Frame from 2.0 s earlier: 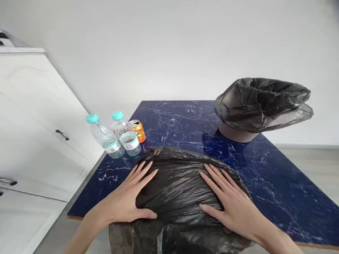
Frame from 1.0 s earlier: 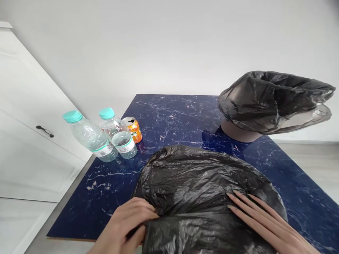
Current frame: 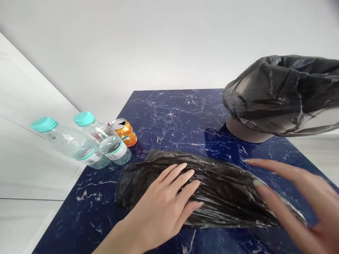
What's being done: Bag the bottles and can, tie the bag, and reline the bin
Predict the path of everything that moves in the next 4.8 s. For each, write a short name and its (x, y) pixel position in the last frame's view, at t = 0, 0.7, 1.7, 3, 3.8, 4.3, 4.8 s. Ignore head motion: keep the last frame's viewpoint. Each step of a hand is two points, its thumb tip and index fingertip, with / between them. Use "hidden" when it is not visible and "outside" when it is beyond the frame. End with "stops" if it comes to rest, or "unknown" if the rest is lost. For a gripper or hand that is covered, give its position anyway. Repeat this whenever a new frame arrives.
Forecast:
spare black trash bag: (208, 189) (186, 171) (200, 196) (210, 179) (242, 186) (299, 187) outside
left hand: (198, 204)/(202, 184) (169, 176)/(173, 155) (175, 247)/(188, 221) (201, 206)/(200, 179) (169, 196)/(175, 182) (165, 192)/(175, 182) (165, 190)/(175, 181)
right hand: (258, 195)/(250, 162) (203, 165)/(191, 150) outside/(175, 243) (244, 192)/(258, 157) (223, 183)/(221, 161) (287, 190)/(275, 166) outside

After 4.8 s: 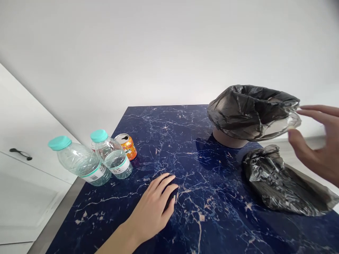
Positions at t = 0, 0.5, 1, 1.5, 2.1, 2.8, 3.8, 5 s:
mauve plastic waste bin: (238, 127) (237, 131) (205, 154) (204, 151) (194, 156) (195, 160) (204, 169) (204, 169)
translucent black bin liner: (253, 113) (249, 115) (211, 142) (205, 141) (193, 146) (197, 151) (204, 160) (204, 160)
left hand: (172, 198)/(180, 188) (172, 198)/(181, 189) (164, 186)/(163, 172) (161, 184)/(159, 172) (162, 183)/(161, 171) (163, 186)/(164, 176) (132, 184)/(134, 178) unknown
right hand: (289, 130)/(298, 106) (260, 109)/(259, 108) (243, 154)/(236, 143) (252, 95)/(231, 98) (244, 108)/(222, 112) (271, 99)/(243, 138) (263, 110)/(242, 121) (280, 91)/(233, 91)

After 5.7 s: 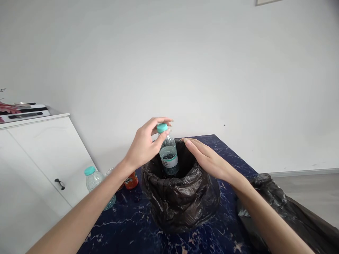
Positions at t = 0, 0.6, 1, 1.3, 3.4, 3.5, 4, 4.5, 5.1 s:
clear water bottle with teal cap: (168, 151) (164, 151) (167, 163) (167, 169) (181, 169) stops
clear water bottle with teal cap: (97, 185) (97, 185) (97, 185) (97, 185) (135, 140) (154, 143) (171, 161) stops
left hand: (170, 132)/(173, 123) (166, 129)/(166, 119) (173, 148)/(178, 142) (174, 158)/(177, 152) (132, 128)/(132, 106) (165, 131)/(168, 114) (186, 146)/(185, 137) (174, 140)/(177, 133) (144, 135)/(157, 143)
right hand: (185, 140)/(176, 139) (190, 136)/(178, 142) (185, 147)/(177, 142) (186, 145)/(180, 142) (182, 142)/(178, 141) (182, 141)/(178, 141) (187, 138)/(181, 135) (185, 139)/(182, 133) (185, 141)/(179, 137)

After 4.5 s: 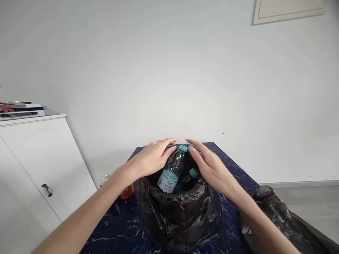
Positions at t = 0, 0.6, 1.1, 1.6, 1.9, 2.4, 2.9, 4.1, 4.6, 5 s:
open orange soda can: (127, 190) (127, 190) (127, 190) (117, 158) (134, 146) (183, 182) (182, 189) (182, 189) hidden hidden
orange and red drink can: (108, 185) (108, 185) (108, 185) (108, 185) (108, 185) (108, 185) (108, 185) (176, 171) (178, 184) (177, 185)
left hand: (177, 148)/(179, 141) (145, 141)/(158, 150) (128, 181)/(125, 170) (123, 162)/(112, 147) (146, 157)/(120, 110) (181, 188)/(188, 155) (120, 160)/(114, 151) (187, 182)/(180, 136) (188, 171)/(185, 154) (140, 156)/(146, 167)
right hand: (189, 147)/(185, 141) (190, 150)/(182, 145) (184, 153)/(176, 147) (185, 152)/(178, 146) (191, 148)/(183, 142) (199, 144)/(188, 138) (194, 150)/(183, 145) (200, 146)/(191, 139) (201, 146)/(193, 140) (197, 151)/(192, 158)

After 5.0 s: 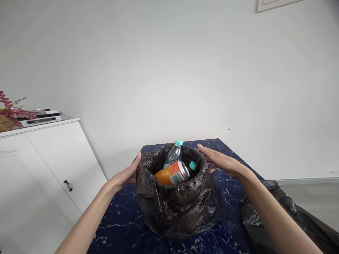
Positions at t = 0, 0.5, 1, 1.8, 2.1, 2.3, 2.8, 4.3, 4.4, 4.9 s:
translucent black bin liner: (179, 192) (175, 181) (180, 164) (182, 165) (181, 163) (177, 162) (176, 158) (173, 158) stops
left hand: (144, 153)/(151, 163) (148, 150)/(147, 148) unknown
right hand: (196, 147)/(192, 154) (198, 143)/(199, 137) (222, 132)/(232, 128) (218, 177)/(204, 147) (202, 155)/(193, 141) (201, 140)/(191, 138) (212, 131)/(202, 133) (221, 127)/(219, 131) (225, 125)/(222, 130) (212, 158)/(198, 154)

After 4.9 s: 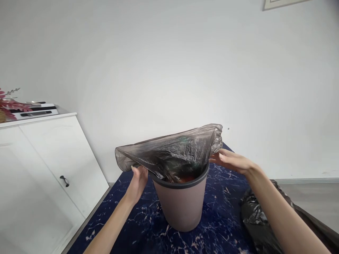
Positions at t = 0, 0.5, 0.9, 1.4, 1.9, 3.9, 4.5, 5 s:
translucent black bin liner: (175, 154) (176, 154) (177, 150) (181, 160) (188, 162) (168, 162) (181, 164) (178, 168)
left hand: (134, 167)/(153, 161) (147, 136)/(154, 138) (138, 135)/(146, 132) (159, 133)/(163, 145) (171, 151)/(179, 160) (166, 152)/(178, 127) (187, 163)/(194, 145) (178, 168)/(165, 165)
right hand: (217, 157)/(201, 152) (207, 135)/(198, 136) (221, 126)/(208, 120) (222, 126)/(211, 134) (247, 137)/(238, 140) (164, 183)/(157, 167) unknown

